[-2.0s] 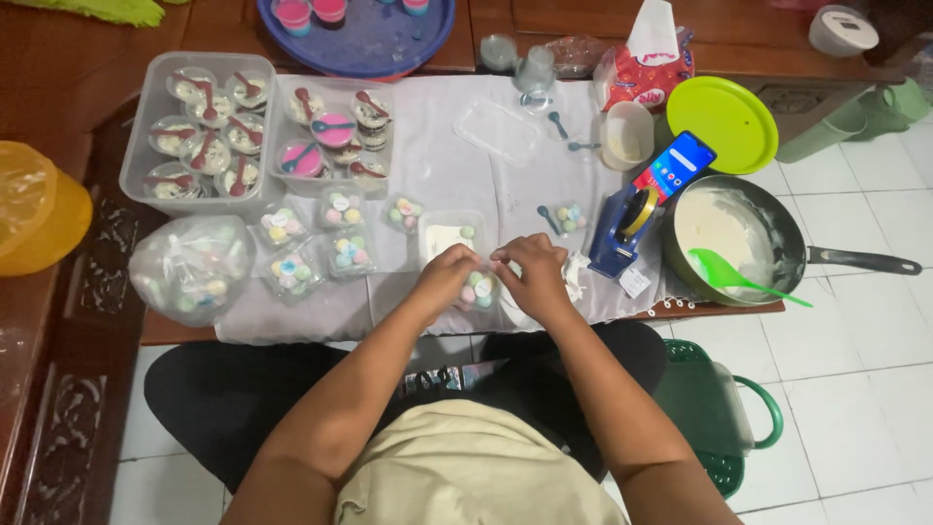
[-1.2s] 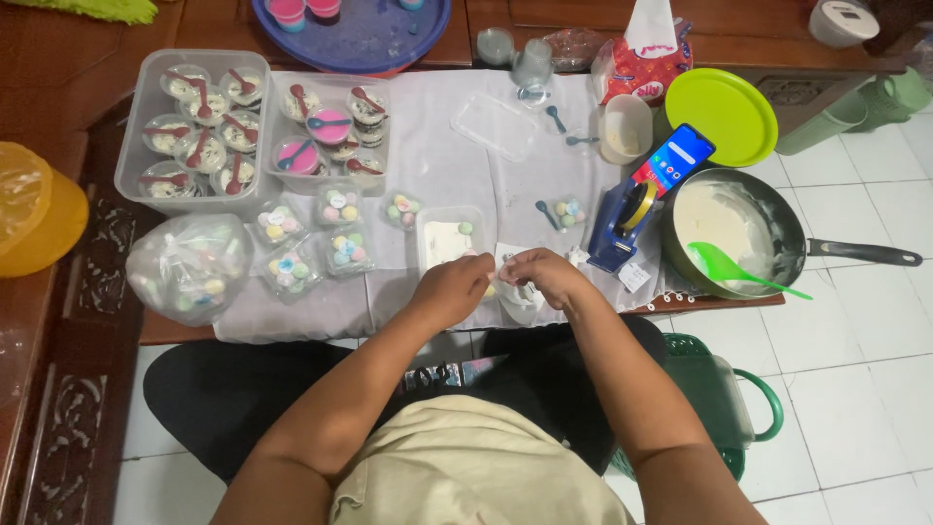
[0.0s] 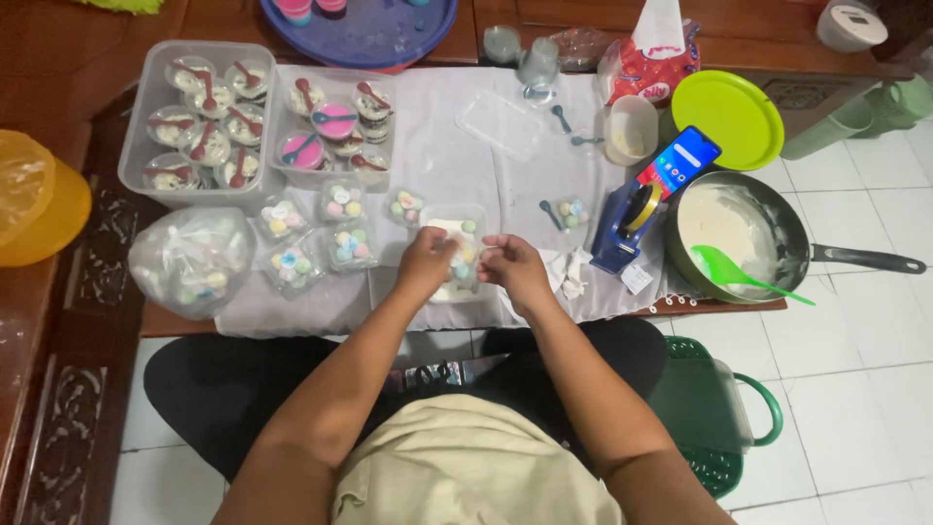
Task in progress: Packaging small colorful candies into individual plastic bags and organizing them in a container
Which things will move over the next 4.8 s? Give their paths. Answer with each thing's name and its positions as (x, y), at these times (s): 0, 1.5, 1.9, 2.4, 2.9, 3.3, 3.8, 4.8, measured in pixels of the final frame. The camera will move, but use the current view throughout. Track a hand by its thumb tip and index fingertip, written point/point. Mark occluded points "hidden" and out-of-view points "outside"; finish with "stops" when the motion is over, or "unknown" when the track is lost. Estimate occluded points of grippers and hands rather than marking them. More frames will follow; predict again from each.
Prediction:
small clear candy pack: (462, 262) hidden hidden (428, 260) (436, 319) (432, 319) (427, 316) (413, 310)
left hand: (457, 239)/(444, 236) (463, 252)/(467, 255) (457, 257)/(463, 255) (436, 284)/(437, 244) (436, 345)/(441, 303) (433, 343)/(438, 303) (429, 340)/(432, 298) (426, 335)/(423, 285)
right hand: (485, 257)/(486, 243) (512, 247)/(521, 242) (512, 248)/(519, 244) (485, 261)/(488, 255) (466, 259)/(471, 251) (444, 234)/(453, 229) (445, 265)/(445, 261) (442, 278)/(440, 261)

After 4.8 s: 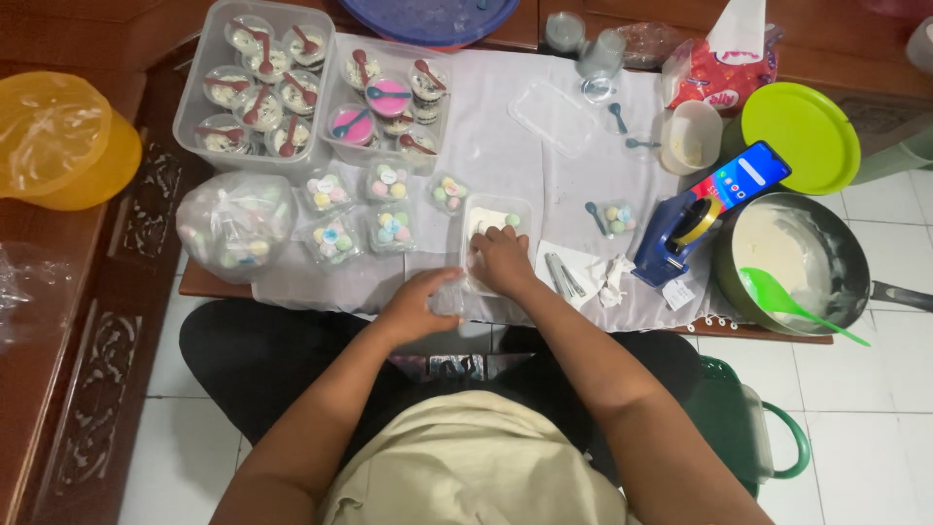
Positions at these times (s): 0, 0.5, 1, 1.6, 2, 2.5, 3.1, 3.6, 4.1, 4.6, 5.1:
small clear candy pack: (446, 298) (435, 283) (437, 281) (446, 260) (456, 260) (443, 287) (442, 288) (437, 287) (441, 285) (441, 284) (454, 262)
round pale blue candy: hidden hidden hidden hidden (500, 272) hidden hidden hidden hidden hidden (477, 253)
left hand: (456, 325)/(458, 273) (445, 310)/(440, 267) (444, 305)/(444, 260) (451, 280)/(449, 239) (460, 282)/(457, 243) (450, 306)/(448, 269) (449, 309)/(447, 271) (447, 305)/(445, 267) (447, 304)/(446, 266) (447, 304)/(445, 266) (458, 287)/(454, 249)
right hand: (476, 267)/(476, 250) (478, 269)/(478, 255) (480, 277)/(479, 255) (482, 260)/(489, 239) (495, 244)/(498, 228) (491, 267)/(496, 255) (479, 268)/(477, 250) (479, 269)/(478, 256) (475, 274)/(477, 251) (476, 276)/(478, 260) (478, 269)/(482, 247)

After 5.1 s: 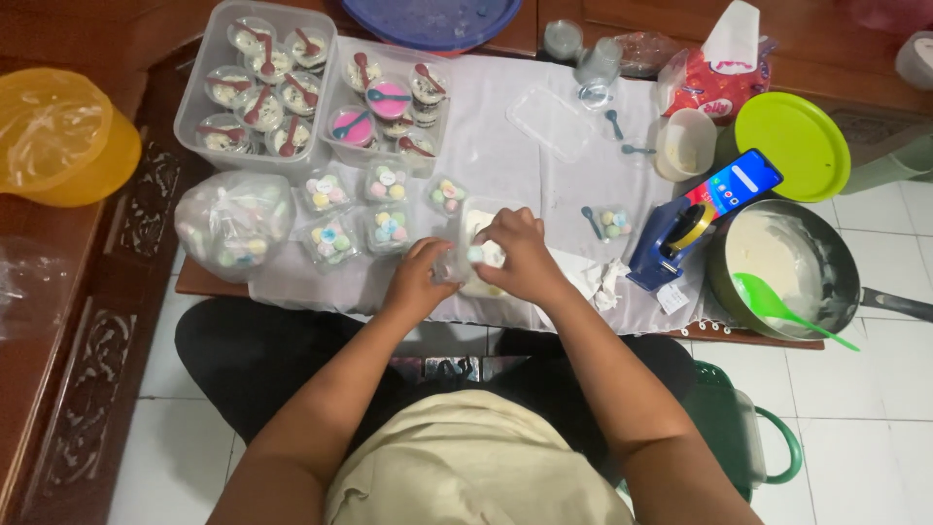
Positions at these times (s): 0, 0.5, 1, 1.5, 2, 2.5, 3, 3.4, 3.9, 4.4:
small clear candy pack: (452, 262) (454, 265) (443, 270) (438, 274) (439, 274) (435, 273) (434, 273) (437, 272) (439, 267) (453, 264)
round yellow candy: (494, 289) (494, 289) hidden hidden hidden hidden hidden hidden hidden (470, 254)
round pale blue candy: (475, 254) (451, 261) (439, 266) (434, 270) (434, 270) (431, 267) (430, 267) (433, 266) hidden hidden
right hand: (476, 270)/(480, 248) (500, 242)/(507, 231) (491, 287)/(501, 267) (474, 261)/(477, 239) (472, 270)/(473, 256) (470, 277)/(471, 255) (473, 274)/(475, 263) (473, 279)/(473, 262) (485, 250)/(492, 238) (474, 268)/(479, 248)

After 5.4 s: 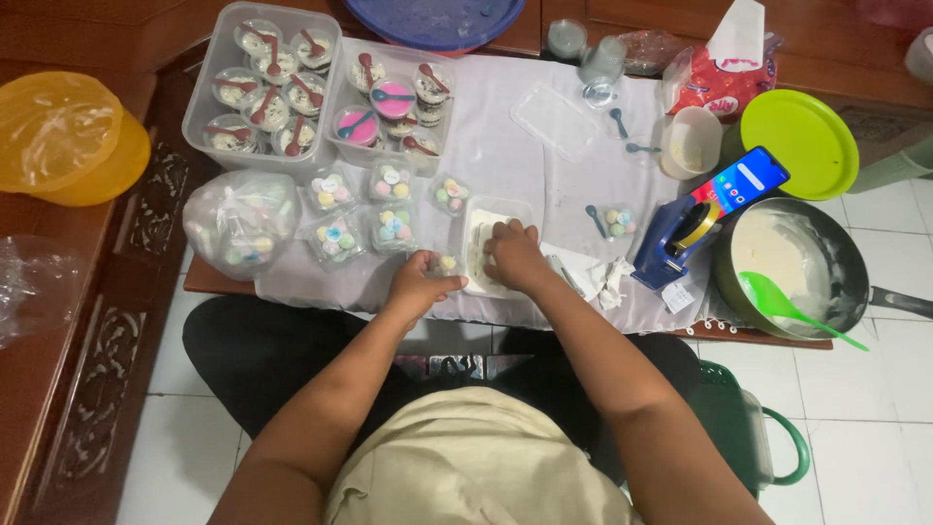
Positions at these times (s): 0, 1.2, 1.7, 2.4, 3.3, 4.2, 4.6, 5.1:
small clear candy pack: (445, 265) (444, 264) (444, 265) (444, 267) (451, 271) (477, 269) (492, 277) (472, 266)
round pale green candy: hidden hidden hidden hidden (477, 243) (483, 269) hidden hidden
left hand: (463, 282)/(439, 262) (463, 283)/(438, 260) (462, 284)/(439, 260) (460, 286)/(438, 263) (464, 292)/(446, 267) (486, 291)/(469, 254) (492, 296)/(481, 270) (488, 280)/(461, 254)

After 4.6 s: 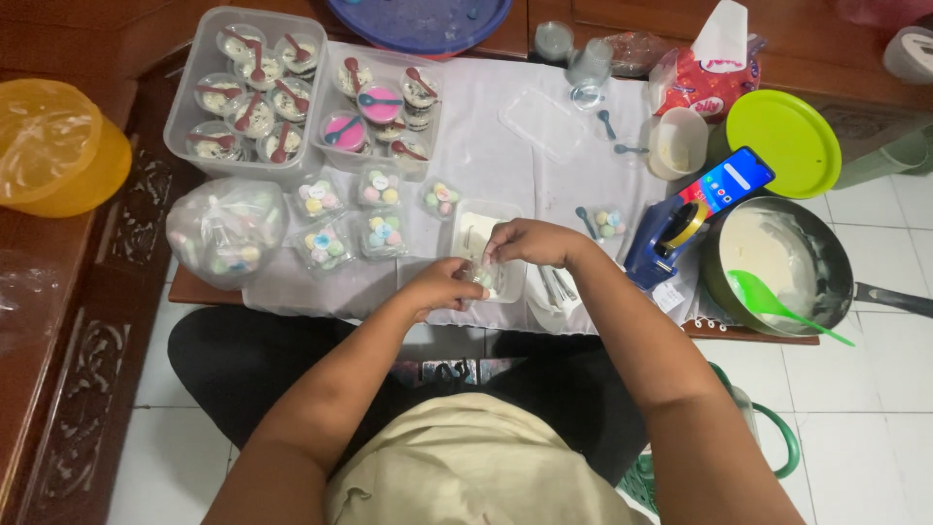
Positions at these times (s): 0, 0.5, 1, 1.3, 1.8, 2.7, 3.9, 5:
small clear candy pack: (483, 277) (462, 266) (457, 272) (477, 264) (519, 256) (528, 255) hidden hidden
clear pack of pastel candies: (608, 223) (608, 223) (608, 223) (608, 223) (608, 223) (608, 223) (608, 223) (574, 204)
small metal stapler: (557, 284) (557, 284) (548, 272) (544, 266) (602, 237) (580, 242) hidden (547, 277)
left hand: (483, 296)/(472, 270) (479, 280)/(451, 254) (451, 246)/(450, 240) (482, 268)/(473, 230) (520, 270)/(516, 228) (526, 267)/(524, 234) (456, 225)/(444, 210) (500, 216)/(486, 200)
right hand: (493, 265)/(487, 262) (496, 263)/(492, 255) (515, 249)/(527, 232) (548, 280)/(552, 254) (628, 210)/(633, 200) (596, 217)/(604, 208) (464, 166)/(474, 152) (561, 218)/(594, 166)

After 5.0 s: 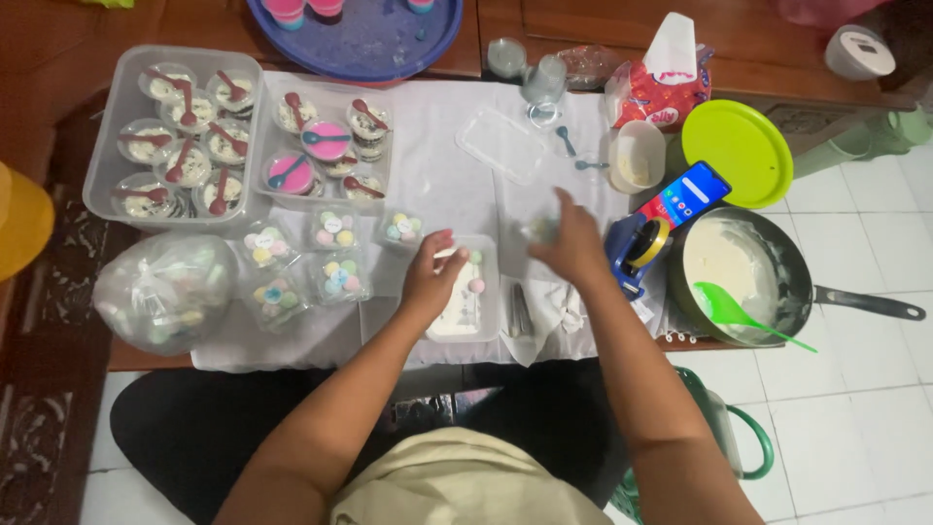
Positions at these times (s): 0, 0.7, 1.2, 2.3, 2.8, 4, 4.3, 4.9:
clear pack of pastel candies: (541, 230) (467, 286) (463, 280) (474, 298) (468, 302) (490, 315) (482, 310) (452, 289)
small metal stapler: (519, 311) (527, 286) (493, 294) (509, 305) hidden hidden (534, 311) hidden
left hand: (465, 252)/(449, 234) (474, 290)/(467, 262) (469, 295)/(471, 272) (463, 275)/(472, 272) (463, 280)/(466, 278) (484, 308)/(490, 301) (479, 298)/(482, 295) (438, 252)/(431, 255)
right hand: (528, 248)/(558, 191) (521, 303)/(535, 276) (492, 309)/(495, 292) (510, 296)/(505, 299) (494, 290)/(497, 281) (500, 291)/(501, 295) (515, 272)/(514, 278) (490, 270)/(479, 269)

